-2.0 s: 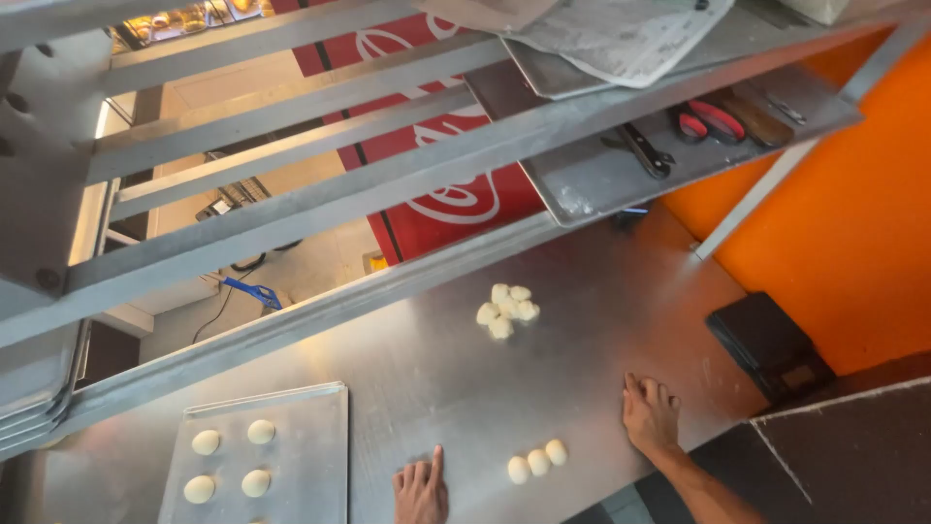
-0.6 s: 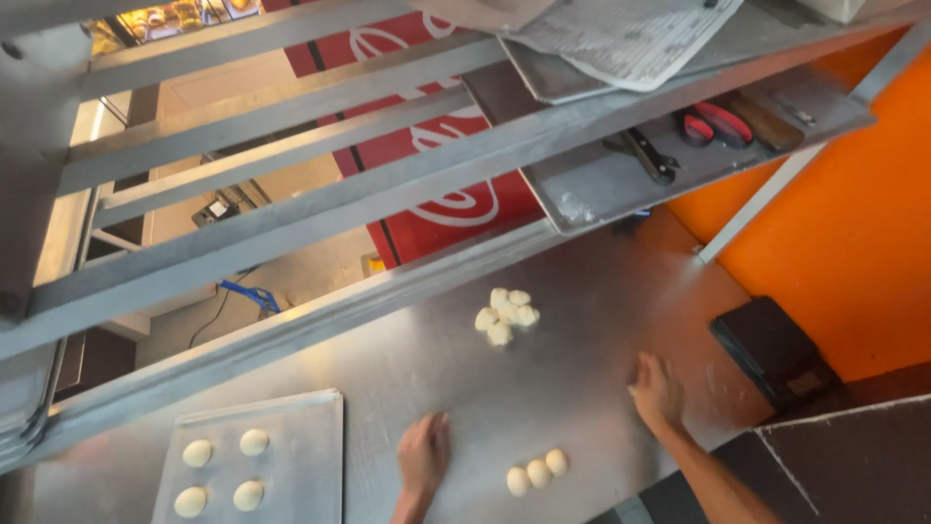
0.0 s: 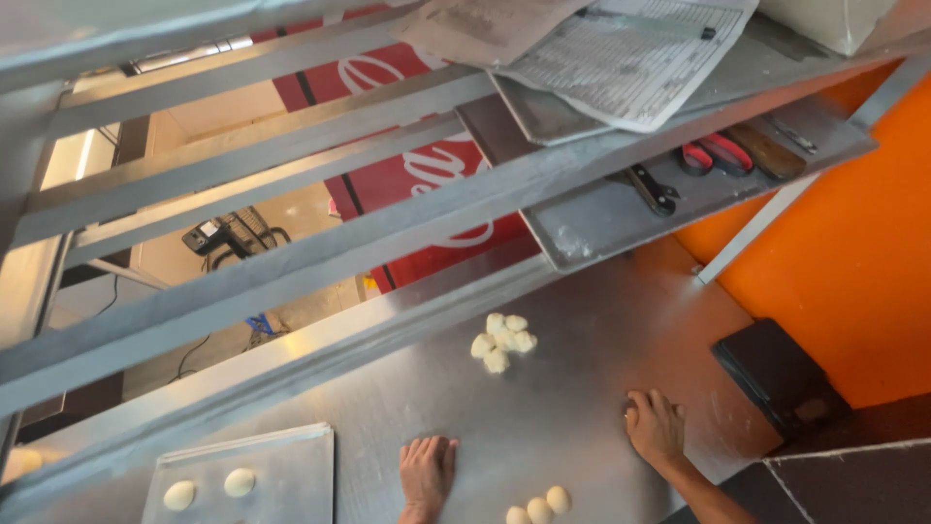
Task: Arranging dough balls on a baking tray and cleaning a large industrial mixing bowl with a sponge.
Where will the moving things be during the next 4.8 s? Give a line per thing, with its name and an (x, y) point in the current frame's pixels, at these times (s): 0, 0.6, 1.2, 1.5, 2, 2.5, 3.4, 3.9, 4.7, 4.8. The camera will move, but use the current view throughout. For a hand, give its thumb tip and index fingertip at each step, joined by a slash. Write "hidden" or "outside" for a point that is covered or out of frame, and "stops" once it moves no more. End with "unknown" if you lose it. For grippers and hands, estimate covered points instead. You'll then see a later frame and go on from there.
left hand: (454, 440)/(445, 453) (429, 467)/(425, 472) (410, 449)/(410, 456) (456, 464)/(453, 471) (438, 432)/(435, 451) (462, 430)/(462, 433) (407, 474)/(398, 473) (471, 451)/(468, 453) (433, 438)/(432, 447) (450, 433)/(449, 431)
right hand: (633, 411)/(630, 396) (658, 418)/(653, 409) (658, 405)/(651, 396) (629, 413)/(621, 406) (646, 378)/(639, 367) (613, 384)/(606, 379) (637, 401)/(636, 398) (577, 401)/(572, 402) (587, 388)/(577, 383) (571, 386)/(561, 387)

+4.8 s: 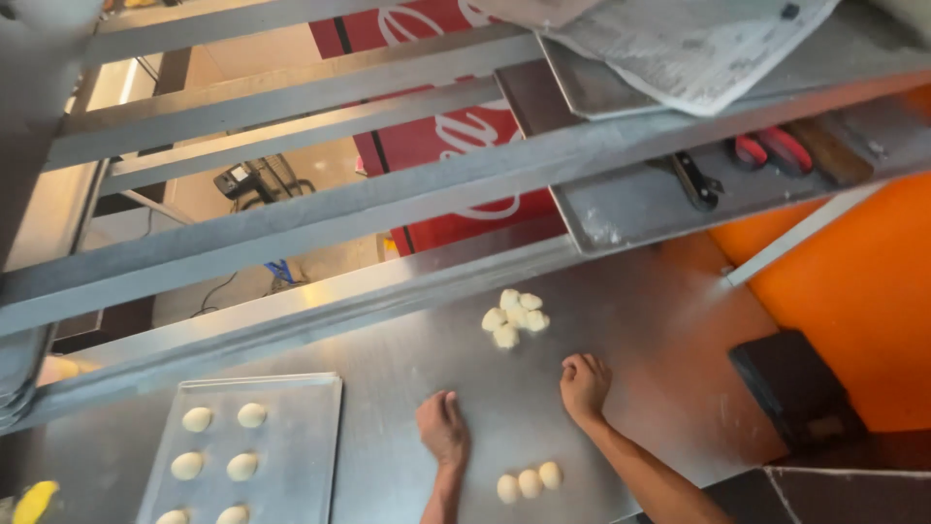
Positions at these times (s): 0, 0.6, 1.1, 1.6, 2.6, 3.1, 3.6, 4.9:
round dough ball: (529, 482) (529, 482) (529, 482) (509, 498) outside hidden hidden (352, 468)
round dough ball: (550, 475) (550, 475) (550, 475) (470, 500) outside (297, 512) (302, 468) (310, 461)
round dough ball: hidden (615, 416) (593, 423) hidden hidden (279, 489) (289, 428) (268, 452)
left hand: (450, 397)/(449, 395) (404, 445)/(404, 434) (444, 485)/(442, 467) (502, 521)/(501, 493) outside outside (271, 491)/(268, 476) outside
right hand: (576, 370)/(565, 369) (606, 413)/(603, 410) (590, 432)/(584, 412) (529, 523)/(511, 492) outside (292, 493)/(274, 483) (298, 435)/(282, 420) outside

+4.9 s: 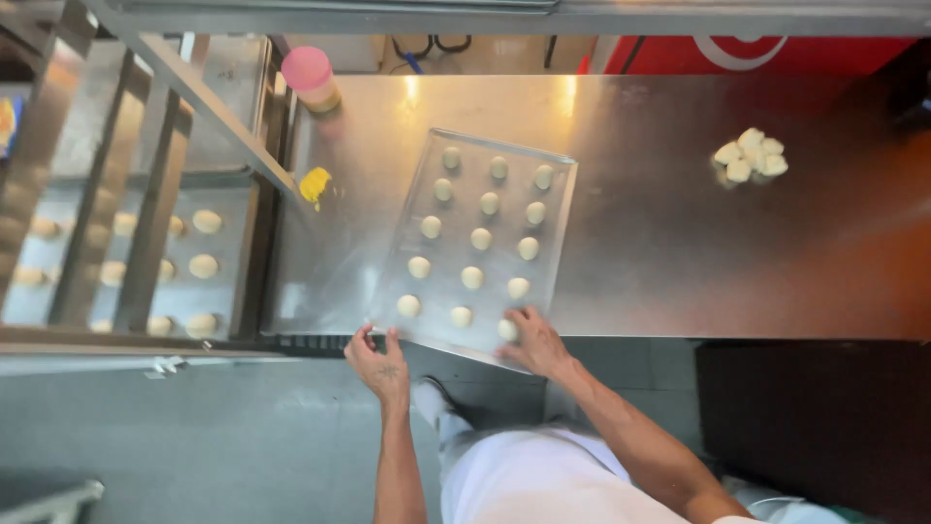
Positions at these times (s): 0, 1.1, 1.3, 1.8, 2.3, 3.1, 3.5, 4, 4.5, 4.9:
metal baking tray with dough balls: (477, 247) (478, 246) (481, 249) (524, 319) (437, 451) (159, 476) (143, 420) (148, 367) hidden hidden
left hand: (391, 331)/(370, 327) (376, 320)/(366, 323) (387, 325)/(373, 327) (505, 451)/(480, 412) outside outside (204, 513)/(177, 504) (240, 386)/(221, 382) (381, 380)/(375, 377) (679, 251)/(669, 238)
right hand: (501, 354)/(507, 319) (530, 349)/(539, 349) (542, 348)/(542, 341) (664, 385)/(648, 359) (595, 439)/(568, 417) (404, 385)/(405, 378) (420, 367)/(425, 362) unknown

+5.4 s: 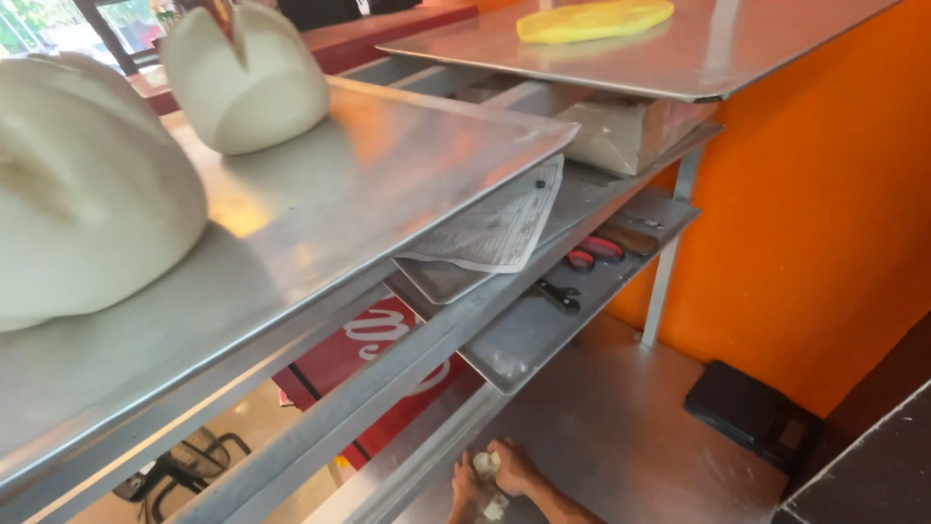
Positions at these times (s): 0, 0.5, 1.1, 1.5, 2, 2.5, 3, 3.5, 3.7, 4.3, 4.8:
pile of dough pieces: (489, 473) (471, 508) stops
left hand: (498, 481)/(476, 454) outside outside outside outside outside outside outside outside outside outside
right hand: (493, 472)/(488, 457) outside/(515, 507) outside (628, 505)/(627, 485) (632, 516)/(629, 501) (626, 515)/(616, 499) outside/(626, 515) (611, 495)/(607, 487) (601, 468)/(595, 463) (596, 495)/(583, 496) (579, 455)/(570, 453)

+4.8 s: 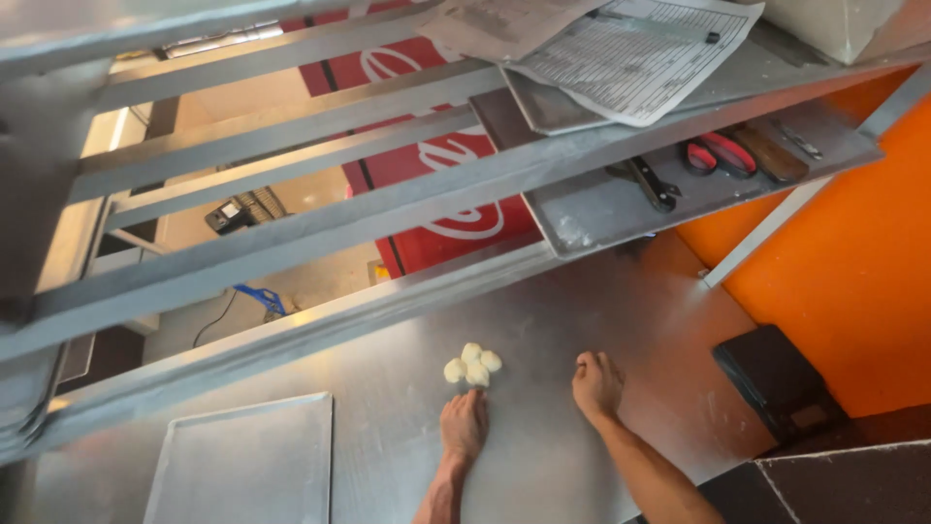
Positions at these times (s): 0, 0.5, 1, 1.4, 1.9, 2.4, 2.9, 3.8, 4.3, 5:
small dough ball: hidden hidden hidden hidden hidden hidden hidden hidden (556, 457) (528, 514)
left hand: (482, 395)/(479, 405) (453, 425)/(453, 429) (394, 460)/(388, 469) (488, 417)/(489, 421) (406, 444)/(402, 455) (427, 484)/(426, 485) (461, 445)/(462, 444) (443, 464)/(445, 442) (474, 516)/(480, 508) outside/(528, 504)
right hand: (587, 371)/(579, 365) (622, 405)/(613, 396) (656, 419)/(650, 411) (560, 397)/(550, 396) (649, 419)/(644, 410) (636, 439)/(629, 439) (574, 422)/(567, 424) (575, 433)/(567, 430) (546, 466)/(552, 445) (510, 405)/(508, 372)

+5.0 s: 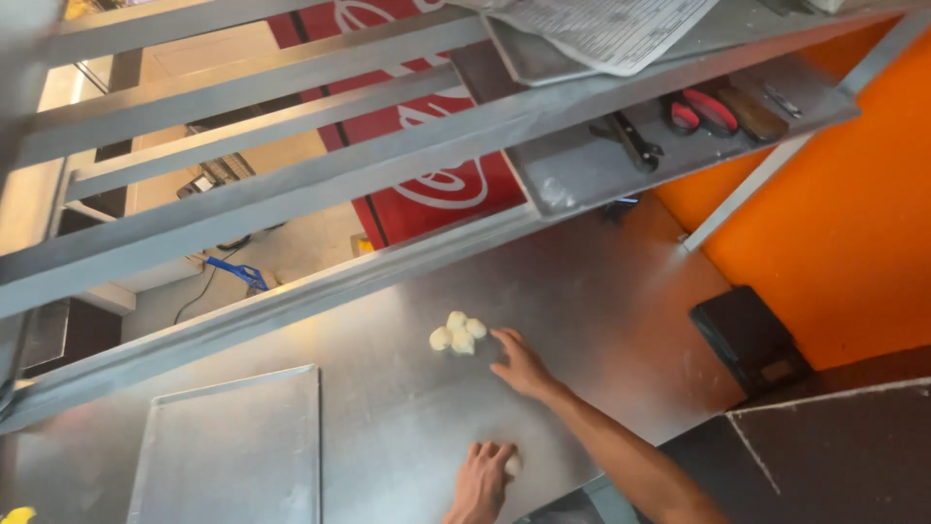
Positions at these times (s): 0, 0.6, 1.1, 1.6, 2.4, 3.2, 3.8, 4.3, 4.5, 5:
small dough piece: (476, 329) (533, 353) (609, 435) hidden hidden hidden hidden hidden hidden hidden
left hand: (507, 479)/(514, 455) (449, 348)/(435, 332) (392, 519)/(384, 490) (405, 433)/(405, 430) (419, 403)/(416, 412) (441, 406)/(436, 417) (401, 401)/(402, 409) (443, 385)/(444, 393) (442, 408)/(439, 415) (426, 380)/(426, 392)
right hand: (495, 365)/(493, 333) (536, 362)/(533, 336) (596, 444)/(589, 428) (579, 394)/(583, 362) (580, 366)/(580, 356) (583, 364)/(578, 354) (594, 356)/(591, 346) (557, 356)/(546, 352) (564, 366)/(557, 365) (577, 334)/(567, 331)

